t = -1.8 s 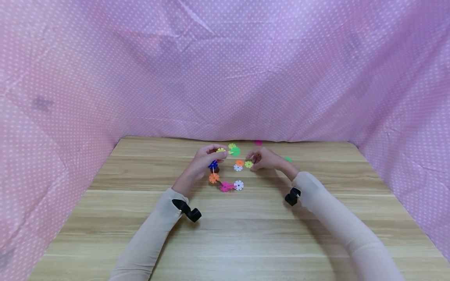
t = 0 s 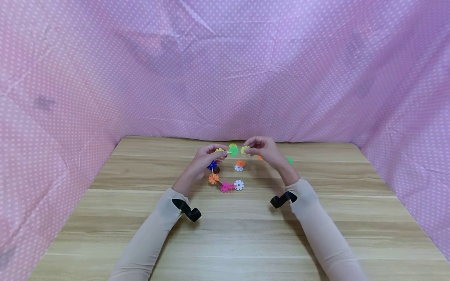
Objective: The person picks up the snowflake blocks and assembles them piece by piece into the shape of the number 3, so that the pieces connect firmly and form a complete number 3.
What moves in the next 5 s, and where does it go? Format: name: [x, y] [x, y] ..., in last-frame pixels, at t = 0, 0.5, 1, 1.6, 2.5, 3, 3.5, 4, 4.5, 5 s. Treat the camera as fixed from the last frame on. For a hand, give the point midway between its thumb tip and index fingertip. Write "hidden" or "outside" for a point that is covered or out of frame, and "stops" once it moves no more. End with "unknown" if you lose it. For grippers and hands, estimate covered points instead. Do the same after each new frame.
multicolored snowflake block chain: [213, 165] [212, 165] [212, 166] [212, 168] [208, 175] [208, 177] [209, 177] [208, 178] [205, 176] [203, 176]
yellow snowflake block: [245, 150] [242, 149] [242, 150] [240, 152] [234, 156] [234, 158] [235, 156] [234, 159] stops
right hand: [243, 148] [242, 150] [242, 150] [239, 152] [234, 156] [234, 157] [233, 157] [233, 159] [233, 159] [241, 160]

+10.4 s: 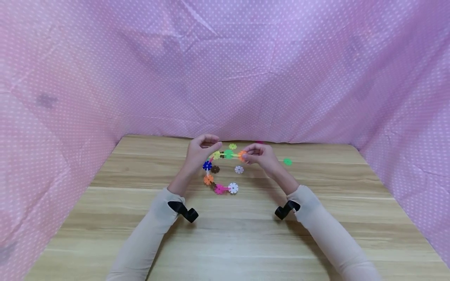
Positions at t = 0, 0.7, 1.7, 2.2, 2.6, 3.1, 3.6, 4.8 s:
multicolored snowflake block chain: [207, 165] [217, 153] [213, 149] [219, 146] stops
yellow snowflake block: [236, 155] [236, 156] [232, 171] stops
orange snowflake block: [243, 155] [242, 157] [233, 178] [232, 179] stops
white snowflake block: [239, 169] [239, 169] [239, 169] [239, 169] [239, 169] [239, 169] [240, 170] [239, 160]
left hand: [218, 143] [225, 159] [226, 163] stops
right hand: [241, 155] [241, 157] [237, 179] [240, 173] [241, 170] [237, 170] [239, 172] [238, 160]

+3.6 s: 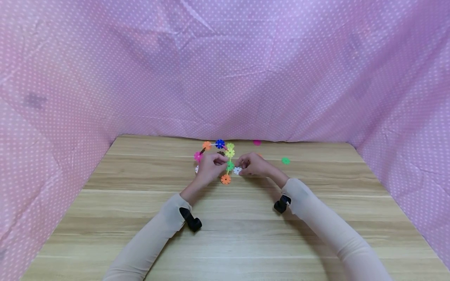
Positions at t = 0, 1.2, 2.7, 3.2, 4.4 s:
white snowflake block: [238, 170] [237, 160] [235, 160] stops
right hand: [237, 172] [236, 160] [235, 159] [234, 160] [242, 158]

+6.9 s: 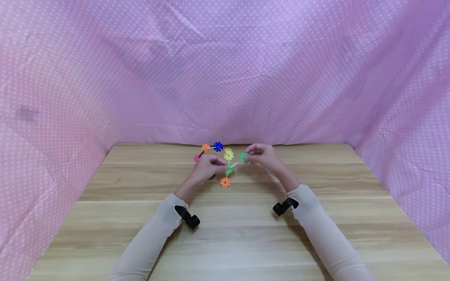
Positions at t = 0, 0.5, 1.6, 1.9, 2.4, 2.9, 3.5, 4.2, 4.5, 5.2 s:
multicolored snowflake block chain: [219, 147] [218, 146] [217, 147] [217, 148] [219, 147] [219, 146] [217, 145] [216, 144] [215, 147] [207, 166]
yellow snowflake block: [227, 176] [227, 175] [228, 176] [228, 176] [225, 176] [225, 175] [225, 175] [226, 174] [229, 174] [232, 185]
orange snowflake block: [225, 182] [225, 182] [226, 183] [226, 182] [222, 183] [222, 182] [223, 182] [224, 180] [228, 181] [235, 191]
green snowflake block: [244, 157] [241, 157] [240, 158] [239, 159] [238, 161] [237, 160] [237, 160] [237, 158] [238, 157] [233, 164]
left hand: [226, 168] [226, 167] [225, 168] [225, 168] [225, 168] [224, 166] [223, 166] [224, 165] [225, 167] [218, 159]
right hand: [243, 156] [241, 157] [239, 158] [239, 159] [238, 162] [239, 160] [238, 159] [237, 158] [238, 157] [234, 163]

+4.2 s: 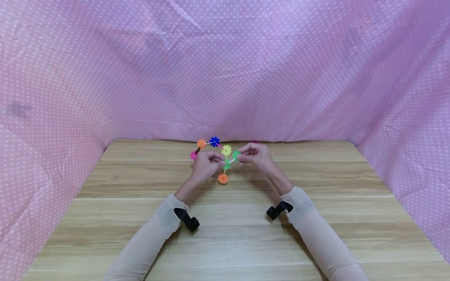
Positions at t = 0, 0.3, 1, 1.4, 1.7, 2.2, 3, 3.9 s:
multicolored snowflake block chain: [214, 141] [214, 145] [205, 164] [201, 172] [199, 174] [198, 175] [201, 178] [201, 177]
yellow snowflake block: [225, 172] [228, 172] [231, 183] [230, 186] [229, 185] [228, 185] [234, 183] [234, 184]
orange snowflake block: [223, 179] [227, 179] [234, 189] [234, 191] [234, 190] [232, 191] [239, 186] [240, 188]
white snowflake block: [232, 161] [233, 161] [230, 169] [227, 171] stops
green snowflake block: [236, 156] [237, 155] [232, 162] [227, 163] stops
left hand: [223, 163] [224, 165] [216, 157] [221, 160] stops
right hand: [237, 156] [237, 154] [233, 161] [229, 162] [226, 161] [238, 155] [256, 159] [245, 161]

